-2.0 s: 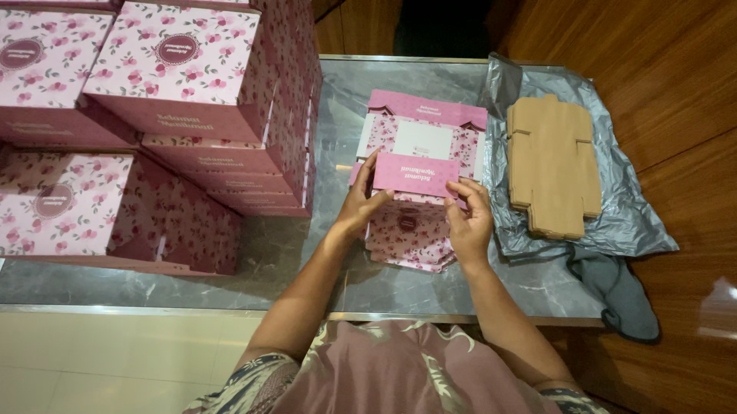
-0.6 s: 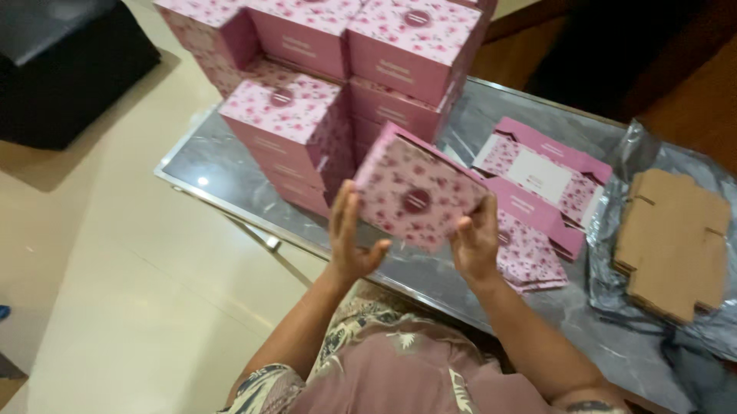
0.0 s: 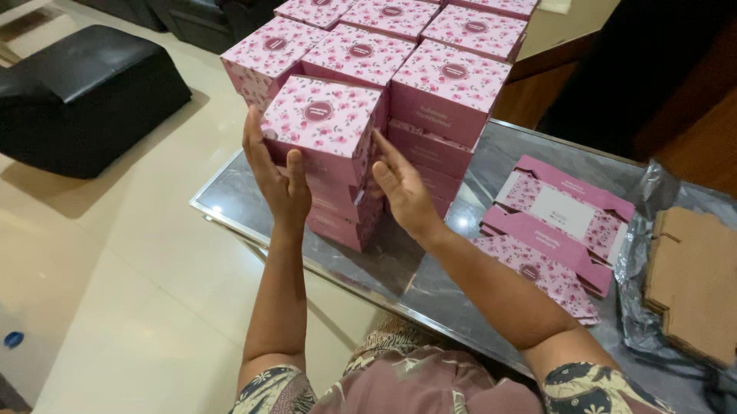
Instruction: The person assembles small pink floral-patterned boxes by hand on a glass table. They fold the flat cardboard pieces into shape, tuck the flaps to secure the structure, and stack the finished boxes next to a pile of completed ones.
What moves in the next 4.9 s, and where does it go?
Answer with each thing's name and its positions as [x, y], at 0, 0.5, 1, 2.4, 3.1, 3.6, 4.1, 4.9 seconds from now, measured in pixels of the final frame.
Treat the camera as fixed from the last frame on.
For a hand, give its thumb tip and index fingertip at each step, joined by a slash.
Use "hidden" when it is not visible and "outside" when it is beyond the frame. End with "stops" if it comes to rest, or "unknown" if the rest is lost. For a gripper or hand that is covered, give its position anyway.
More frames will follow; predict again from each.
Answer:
pink floral cardboard box: [321, 124] [323, 145] stops
pink floral cardboard box: [550, 239] [550, 239] [550, 239] [541, 256] [544, 255] [546, 256] [547, 257] [691, 239]
left hand: [295, 148]/[254, 112] [296, 152]/[243, 127] [326, 248]/[289, 230] [491, 313]/[506, 268] [495, 286]/[498, 271] [495, 285]/[499, 270] [487, 302]/[499, 290] [540, 298]/[537, 253]
right hand: [379, 166]/[376, 134] [371, 176]/[379, 137] [379, 215]/[392, 190] [524, 336]/[528, 310] [511, 323]/[512, 307] [513, 329]/[506, 309] [512, 325]/[507, 304] outside

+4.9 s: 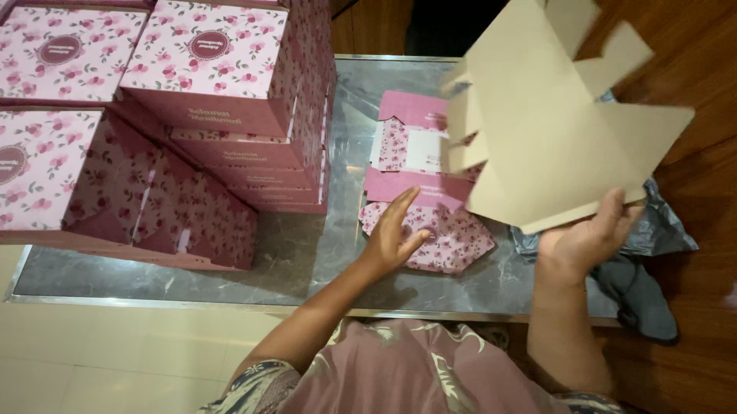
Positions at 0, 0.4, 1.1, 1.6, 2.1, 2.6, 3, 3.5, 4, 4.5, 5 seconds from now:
pink floral cardboard box: [547, 121] [442, 168] [425, 163] [423, 168] [424, 167] [431, 195] [430, 196] [430, 183] [426, 189] [416, 192] [416, 192]
left hand: [427, 234]/[413, 189] [404, 214]/[389, 181] [381, 222]/[373, 194] [381, 225]/[377, 207] [379, 224]/[377, 207] [380, 224]/[383, 210] [398, 215]/[391, 192] [426, 231]/[410, 188] [403, 210]/[373, 166] [361, 222]/[361, 216] [354, 226]/[360, 227]
right hand: [609, 191]/[616, 176] [474, 239]/[476, 228] [417, 250]/[413, 235] [409, 248]/[422, 243] [396, 245]/[392, 210] [444, 264]/[435, 250] [442, 207]/[437, 183] [428, 205]/[430, 182] [438, 204]/[439, 177] [469, 230]/[486, 200] [466, 244]/[470, 237]

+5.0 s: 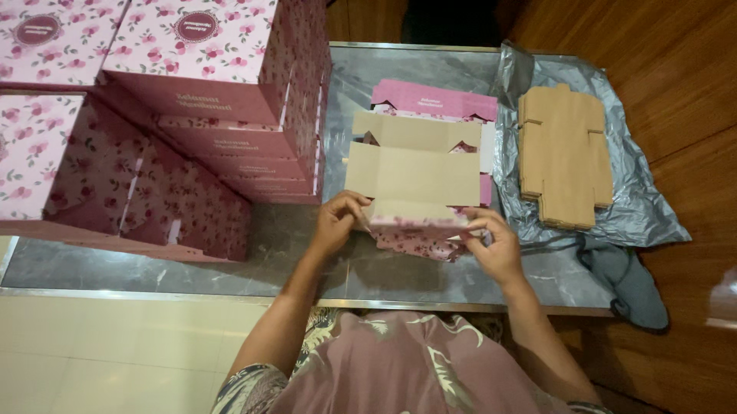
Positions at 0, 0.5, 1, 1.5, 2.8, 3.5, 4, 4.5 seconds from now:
pink floral cardboard box: [415, 182] [411, 182] [410, 190] [412, 197] [415, 187] [418, 202] stops
left hand: [352, 217]/[358, 218] [354, 213]/[363, 207] [336, 191]/[323, 169] [388, 196]/[381, 160] [387, 123]/[353, 105] [417, 155]/[401, 123] [383, 134]/[379, 116] [368, 186]/[362, 157]
right hand: [464, 235]/[468, 227] [497, 216]/[499, 192] [482, 171]/[490, 155] [450, 193]/[447, 159] [468, 106]/[477, 92] [415, 144]/[424, 122] [492, 142]/[498, 121] [464, 256]/[483, 220]

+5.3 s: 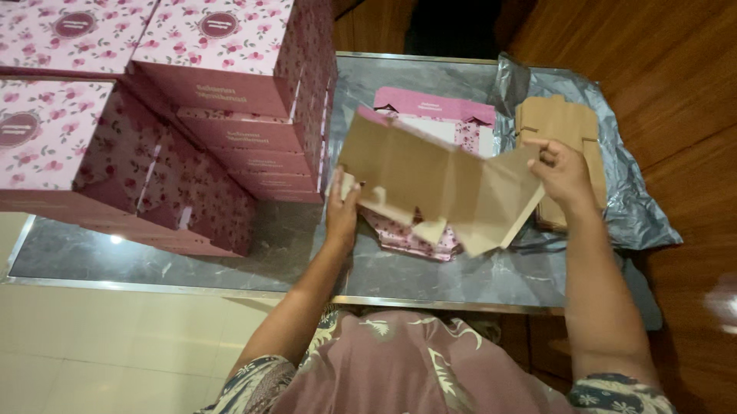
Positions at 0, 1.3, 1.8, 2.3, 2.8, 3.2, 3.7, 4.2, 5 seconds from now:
pink floral cardboard box: [435, 184] [447, 176] [451, 181] [434, 173] [429, 171] [429, 171] [433, 166] [436, 163] [424, 164]
left hand: [356, 187]/[342, 168] [391, 232]/[392, 224] [392, 213]/[383, 188] [365, 198]/[367, 180] [375, 207]/[378, 183] [393, 214]/[404, 200] [399, 199]/[400, 178] [422, 177]/[414, 172] [414, 191]/[409, 198]
right hand: [527, 164]/[525, 141] [430, 246]/[427, 226] [442, 248]/[432, 242] [476, 240]/[476, 228] [482, 229]/[488, 225] [502, 221]/[522, 201] [425, 251]/[422, 229] [453, 225]/[453, 217] [491, 206]/[509, 187]

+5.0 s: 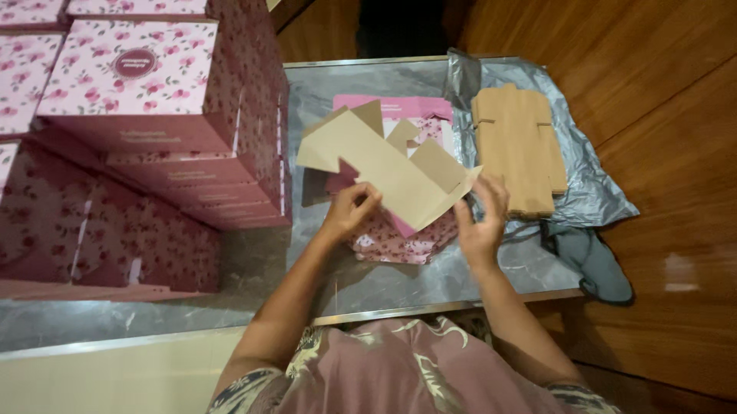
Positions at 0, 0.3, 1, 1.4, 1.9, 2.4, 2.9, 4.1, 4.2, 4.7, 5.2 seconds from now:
pink floral cardboard box: [386, 170] [391, 183] [374, 184] [382, 181] [376, 164] [427, 176] [428, 172] [426, 142] [432, 151] [427, 170] [394, 165]
left hand: [379, 198]/[376, 205] [378, 216]/[373, 220] [395, 180]/[404, 178] [407, 193]/[410, 189] [430, 203]/[424, 194] [395, 201]/[396, 180] [398, 207]/[400, 171] [406, 196]/[403, 158] [383, 175]/[399, 150] [374, 169]/[396, 160] [375, 178]/[387, 165]
right hand: [456, 204]/[471, 184] [467, 191]/[482, 171] [432, 228]/[442, 209] [425, 228]/[432, 211] [430, 217]/[440, 213] [463, 193]/[474, 171] [441, 186]/[448, 179] [415, 206]/[432, 169] [418, 209]/[440, 172] [412, 214]/[445, 181] [452, 181]/[428, 164]

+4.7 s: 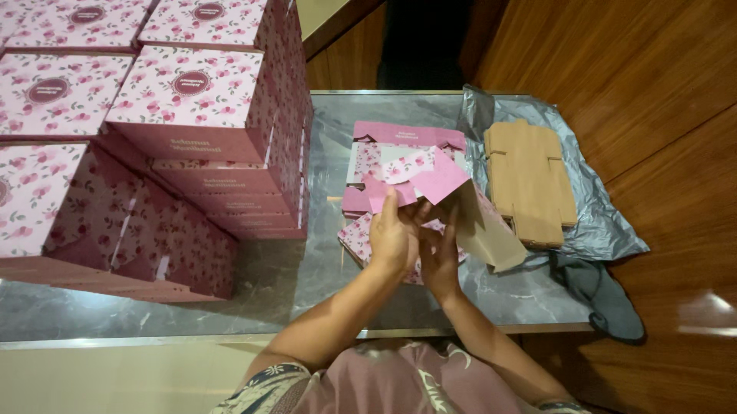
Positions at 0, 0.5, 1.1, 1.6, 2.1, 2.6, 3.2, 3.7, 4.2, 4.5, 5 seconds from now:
pink floral cardboard box: [438, 193] [406, 187] [407, 189] [441, 192] [403, 225] [408, 228] [406, 230] [404, 229] [404, 229] [407, 231] [405, 238]
left hand: [387, 190]/[408, 182] [387, 197]/[399, 186] [398, 206]/[414, 197] [433, 247]/[438, 227] [378, 242]/[348, 182] [379, 231]/[353, 188] [373, 222]/[368, 206] [369, 219]/[369, 215] [370, 218]/[370, 214] [370, 223]/[376, 224] [378, 237]/[367, 204]
right hand: [420, 235]/[454, 205] [462, 205]/[438, 187] [442, 204]/[444, 202] [444, 195]/[446, 185] [445, 257]/[438, 220] [487, 229]/[480, 213] [438, 237]/[460, 204] [437, 234]/[453, 204] [438, 234]/[454, 204] [441, 233]/[458, 204] [444, 244]/[474, 205]

